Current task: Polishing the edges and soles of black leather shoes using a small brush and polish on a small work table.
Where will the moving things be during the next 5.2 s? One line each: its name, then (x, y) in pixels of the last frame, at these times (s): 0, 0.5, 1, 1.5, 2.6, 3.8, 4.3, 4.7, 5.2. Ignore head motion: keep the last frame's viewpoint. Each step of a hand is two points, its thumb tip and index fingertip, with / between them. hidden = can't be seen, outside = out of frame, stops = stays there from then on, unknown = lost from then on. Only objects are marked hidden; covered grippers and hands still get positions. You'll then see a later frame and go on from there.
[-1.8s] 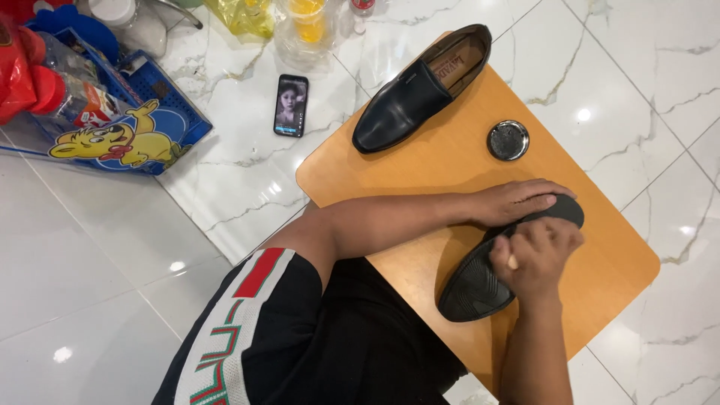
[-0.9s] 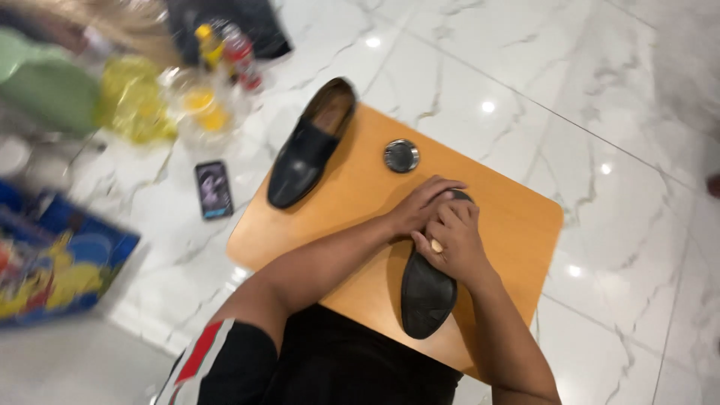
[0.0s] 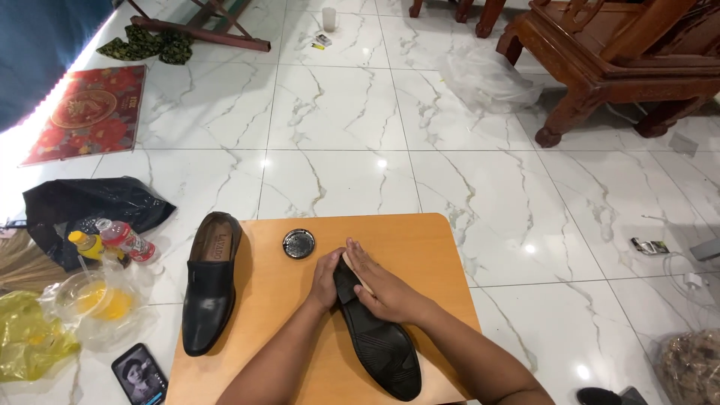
black leather shoe: (374, 330) (377, 332) (371, 333) (369, 320) (356, 315) (373, 322) (362, 318) (368, 324) (363, 320)
small wooden brush: (354, 268) (358, 266) (355, 269) (360, 264) (370, 274) (364, 266) (366, 281) stops
left hand: (337, 249)/(359, 262) (339, 246)/(363, 263) (336, 252)/(364, 266) (325, 255)/(349, 258) (309, 248)/(332, 248) (328, 265)/(345, 265) (314, 268)/(337, 262) (322, 272)/(341, 267) (315, 268)/(337, 262)
right hand: (356, 286)/(343, 249) (361, 280)/(353, 261) (369, 277)/(355, 263) (375, 272)/(361, 256) (383, 282)/(374, 261) (373, 277)/(362, 255) (378, 292)/(364, 271) stops

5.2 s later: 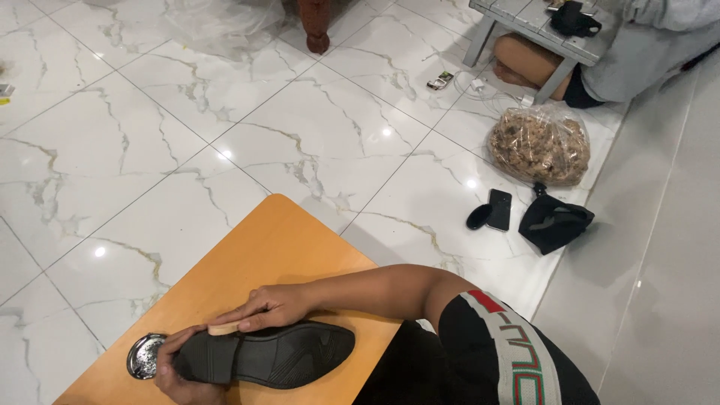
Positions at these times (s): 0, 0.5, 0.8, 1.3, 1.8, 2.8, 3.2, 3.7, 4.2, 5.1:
black leather shoe: (263, 354) (274, 352) (279, 352) (268, 358) (277, 352) (278, 350) (280, 349) (269, 354) (279, 353) (288, 356)
left hand: (167, 368)/(190, 335) (177, 361)/(200, 336) (180, 358)/(205, 332) (163, 365)/(192, 338) (177, 362)/(202, 335) (173, 359)/(206, 330) (176, 356)/(207, 329) (164, 361)/(194, 335) (176, 358)/(205, 331) (193, 359)/(207, 338)

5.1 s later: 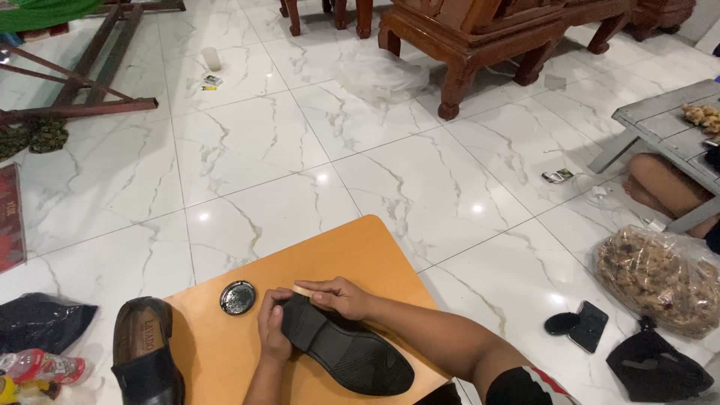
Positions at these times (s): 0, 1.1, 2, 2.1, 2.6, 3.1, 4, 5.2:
black leather shoe: (344, 347) (315, 352) (327, 353) (320, 353) (341, 342) (324, 343) (324, 348) (335, 348)
small wooden brush: (303, 291) (318, 300) (314, 293) (317, 301) (307, 293) (306, 302) (305, 304) (299, 298)
left hand: (279, 307)/(291, 299) (251, 309)/(270, 301) (272, 311)/(287, 303) (261, 309)/(279, 301) (282, 301)/(296, 296) (260, 308)/(278, 300) (261, 315)/(277, 305) (272, 311)/(286, 303)
right hand: (315, 296)/(297, 282) (333, 303)/(317, 291) (327, 295)/(311, 282) (330, 303)/(314, 289) (318, 301)/(311, 299) (322, 306)/(303, 295) (319, 309)/(301, 294) (313, 301)/(295, 288)

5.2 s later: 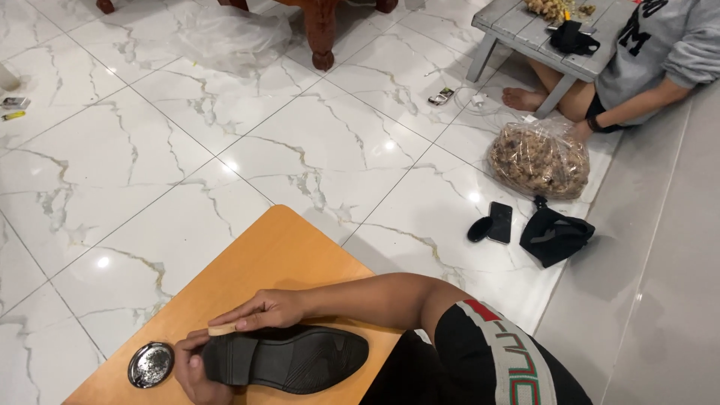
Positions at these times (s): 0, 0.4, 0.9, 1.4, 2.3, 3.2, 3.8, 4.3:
black leather shoe: (283, 359) (287, 359) (282, 361) (285, 357) (286, 355) (279, 360) (268, 380) (260, 383)
small wooden brush: (222, 330) (221, 331) (230, 331) (228, 328) (220, 329) (230, 330) (244, 326) (250, 327)
left hand: (194, 360)/(210, 341) (192, 361)/(208, 342) (187, 362)/(205, 343) (192, 360)/(209, 340) (192, 358)/(205, 335) (176, 365)/(203, 339) (176, 373)/(198, 348) (171, 374)/(192, 351)
right hand: (240, 326)/(213, 321) (238, 328)/(212, 323) (243, 328)/(221, 325) (242, 326)/(219, 322) (233, 328)/(213, 321) (243, 323)/(217, 322) (258, 319)/(237, 314) (267, 322)/(245, 317)

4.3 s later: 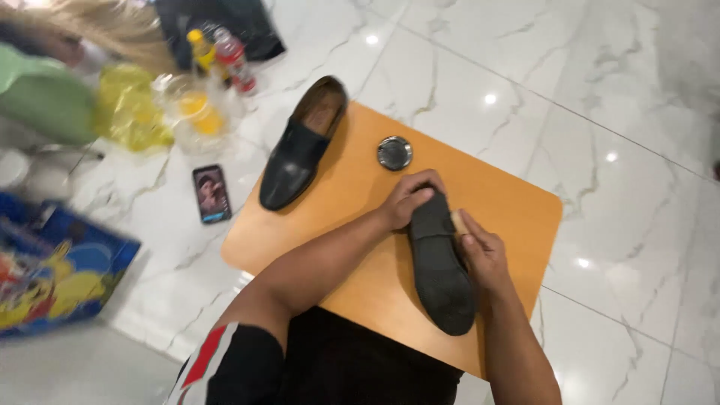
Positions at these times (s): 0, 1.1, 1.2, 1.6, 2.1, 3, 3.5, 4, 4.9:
black leather shoe: (440, 262) (458, 274) (454, 265) (457, 270) (448, 264) (451, 271) (441, 263) (445, 274) (444, 268)
small wooden brush: (457, 223) (466, 212) (466, 223) (466, 218) (468, 222) (467, 214) (466, 233) (470, 225) (467, 223)
left hand: (433, 184)/(447, 191) (444, 195)/(451, 202) (439, 184)/(449, 194) (442, 194)/(450, 197) (436, 190)/(444, 192) (445, 203)/(447, 200) (429, 193)/(435, 193) (434, 205)/(442, 201) (434, 191)/(444, 197)
right hand: (468, 238)/(465, 215) (476, 222)/(474, 199) (476, 234)/(472, 210) (476, 232)/(467, 208) (475, 238)/(470, 209) (473, 231)/(469, 203) (476, 249)/(464, 222) (478, 241)/(471, 211) (474, 238)/(466, 208)

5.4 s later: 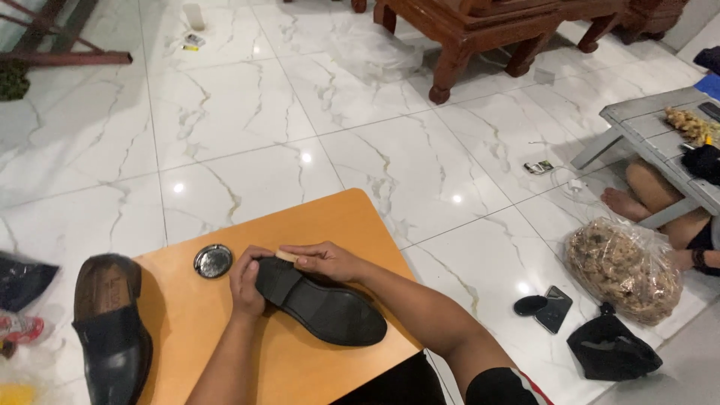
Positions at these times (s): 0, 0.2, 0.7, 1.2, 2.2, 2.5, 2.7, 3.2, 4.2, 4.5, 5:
black leather shoe: (318, 304) (322, 302) (288, 321) (300, 318) (306, 303) (295, 286) (309, 285) (283, 304) (279, 293) stops
small wooden brush: (287, 256) (289, 256) (296, 267) (293, 257) (293, 262) (322, 262) (337, 279) (302, 262) (288, 246) (284, 273) (280, 281)
left hand: (251, 257)/(270, 256) (256, 259)/(275, 256) (227, 277)/(247, 275) (244, 275)/(263, 273) (249, 257)/(263, 257) (232, 262)/(237, 263) (282, 302)/(258, 274) (287, 308)/(258, 277) (264, 269)/(263, 247) (265, 269)/(263, 247) (268, 266)/(267, 241)
right hand: (302, 260)/(286, 249) (299, 258)/(286, 250) (306, 268)/(287, 258) (308, 259)/(291, 245) (305, 270)/(296, 270) (333, 279)/(318, 257) (346, 295)/(335, 271) (311, 279)/(296, 257) (295, 264)/(286, 242) (296, 287)/(283, 273) (290, 294)/(279, 280)

